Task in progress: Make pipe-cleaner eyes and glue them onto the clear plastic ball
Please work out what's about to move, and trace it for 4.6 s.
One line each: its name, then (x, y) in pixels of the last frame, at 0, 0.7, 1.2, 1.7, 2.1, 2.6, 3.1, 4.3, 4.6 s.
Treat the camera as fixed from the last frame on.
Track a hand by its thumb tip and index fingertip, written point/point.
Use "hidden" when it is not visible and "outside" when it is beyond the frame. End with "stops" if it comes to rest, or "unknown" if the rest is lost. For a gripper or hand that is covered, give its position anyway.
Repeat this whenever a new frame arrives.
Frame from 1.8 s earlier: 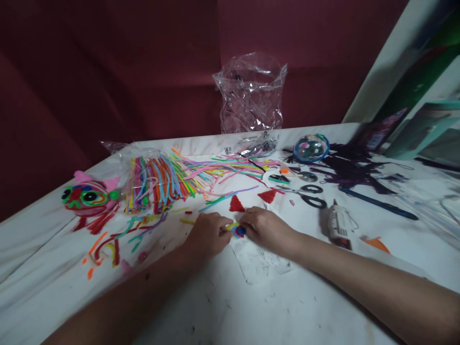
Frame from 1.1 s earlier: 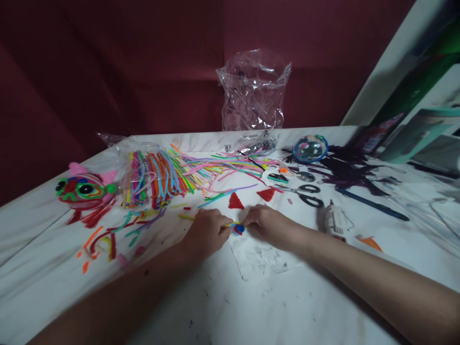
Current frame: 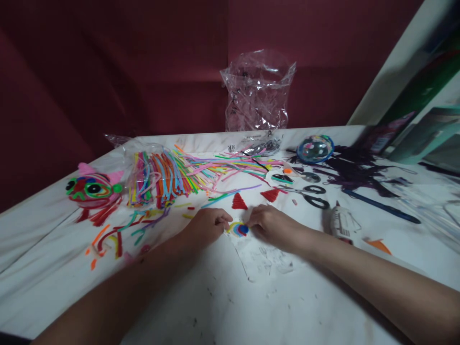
yellow pipe cleaner: (231, 225) (244, 224) (246, 224) (246, 225) (247, 224) (245, 223) (237, 226) stops
left hand: (225, 226)/(232, 224) (244, 236)/(243, 226) (243, 236)/(244, 225) (243, 236)/(243, 225) (242, 237)/(243, 224) (244, 236)/(243, 224) (243, 238)/(242, 223) (220, 232)/(230, 236) (221, 232)/(221, 242)
right hand: (255, 227)/(244, 233) (255, 225)/(243, 232) (263, 208)/(248, 211) (270, 195)/(257, 197) (269, 198)/(256, 199) (259, 214)/(248, 217) (253, 225)/(243, 229) stops

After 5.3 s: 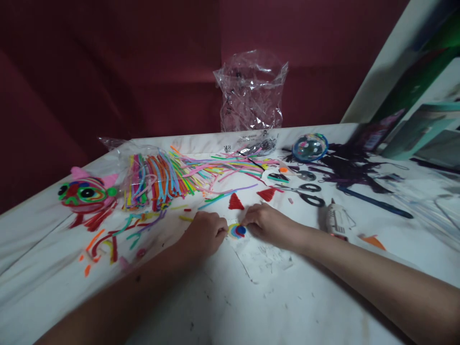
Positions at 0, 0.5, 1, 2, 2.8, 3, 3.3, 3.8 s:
yellow pipe cleaner: (231, 228) (231, 227) (232, 227) (232, 226) (233, 225) (233, 225) (233, 225) (244, 225)
left hand: (221, 232)/(222, 241) (224, 231)/(225, 238) (227, 229)/(226, 238) (227, 230)/(225, 239) (228, 230)/(227, 238) (228, 230)/(228, 238) (227, 231)/(228, 237) (225, 231)/(241, 228)

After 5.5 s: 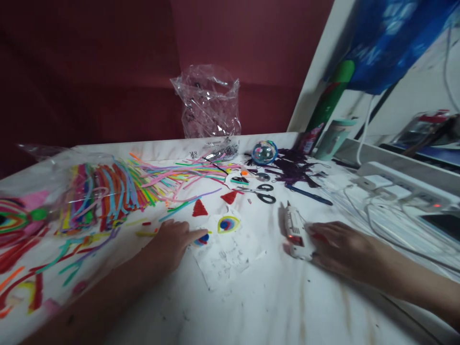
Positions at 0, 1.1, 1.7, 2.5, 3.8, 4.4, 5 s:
white hot glue gun: (296, 233) (278, 253) (284, 210) (282, 213) (271, 229) (256, 240) (249, 244)
right hand: (318, 250)/(309, 234) (306, 272)/(300, 265) (283, 226)/(280, 223) (222, 241)/(216, 240) (273, 240)/(269, 251) (257, 253)/(256, 266) (247, 257)/(245, 262)

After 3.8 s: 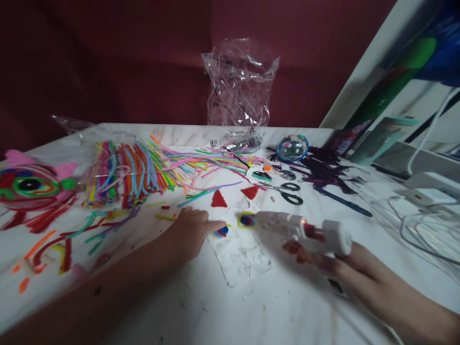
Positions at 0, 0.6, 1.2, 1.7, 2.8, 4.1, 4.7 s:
white hot glue gun: (305, 232) (285, 241) (276, 244) stops
yellow pipe cleaner: (227, 225) (228, 224) (229, 226) (229, 227) (214, 223) (211, 210) (211, 210)
left hand: (204, 233)/(224, 227) (205, 233)/(225, 229) (206, 233)/(225, 227) (205, 233)/(225, 228) (199, 222)/(206, 221) (215, 236)/(211, 229) (214, 236)/(210, 229)
right hand: (312, 246)/(299, 256) (289, 257)/(282, 269) (278, 259)/(268, 263) (277, 263)/(263, 253) (277, 264)/(262, 252) (280, 260)/(270, 259) (279, 260)/(270, 262)

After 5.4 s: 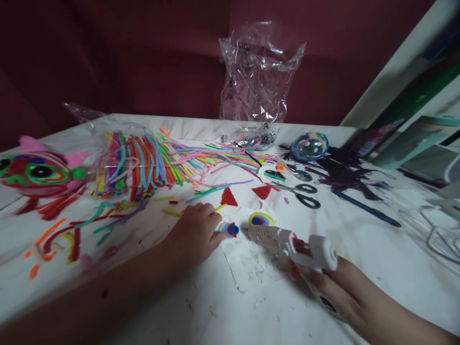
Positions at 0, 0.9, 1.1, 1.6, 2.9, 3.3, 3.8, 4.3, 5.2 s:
white hot glue gun: (295, 247) (316, 227) (285, 227) (268, 228) (270, 227) (270, 226) (269, 227) (270, 226) (281, 224)
right hand: (301, 266)/(290, 273) (320, 240)/(301, 255) (295, 239)/(294, 261) (271, 241)/(276, 262) (274, 242)/(284, 261) (274, 240)/(285, 260) (274, 241)/(286, 262) (273, 240)/(284, 262) (281, 239)/(285, 260)

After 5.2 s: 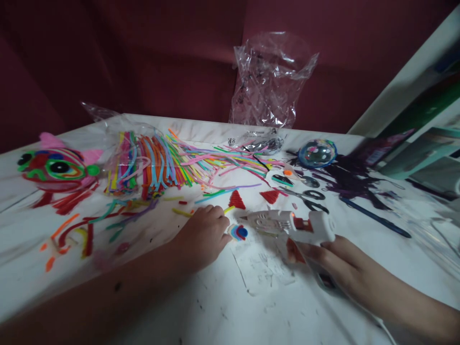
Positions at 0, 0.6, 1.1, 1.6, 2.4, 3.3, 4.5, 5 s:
white hot glue gun: (293, 228) (287, 230) (302, 239) (300, 237) (285, 232) (274, 234) (272, 239) (271, 239)
right hand: (293, 243)/(296, 265) (292, 246)/(300, 270) (310, 255)/(313, 278) (310, 252)/(308, 274) (290, 246)/(299, 268) (280, 248)/(283, 271) (277, 259)/(286, 279) (277, 256)/(287, 279)

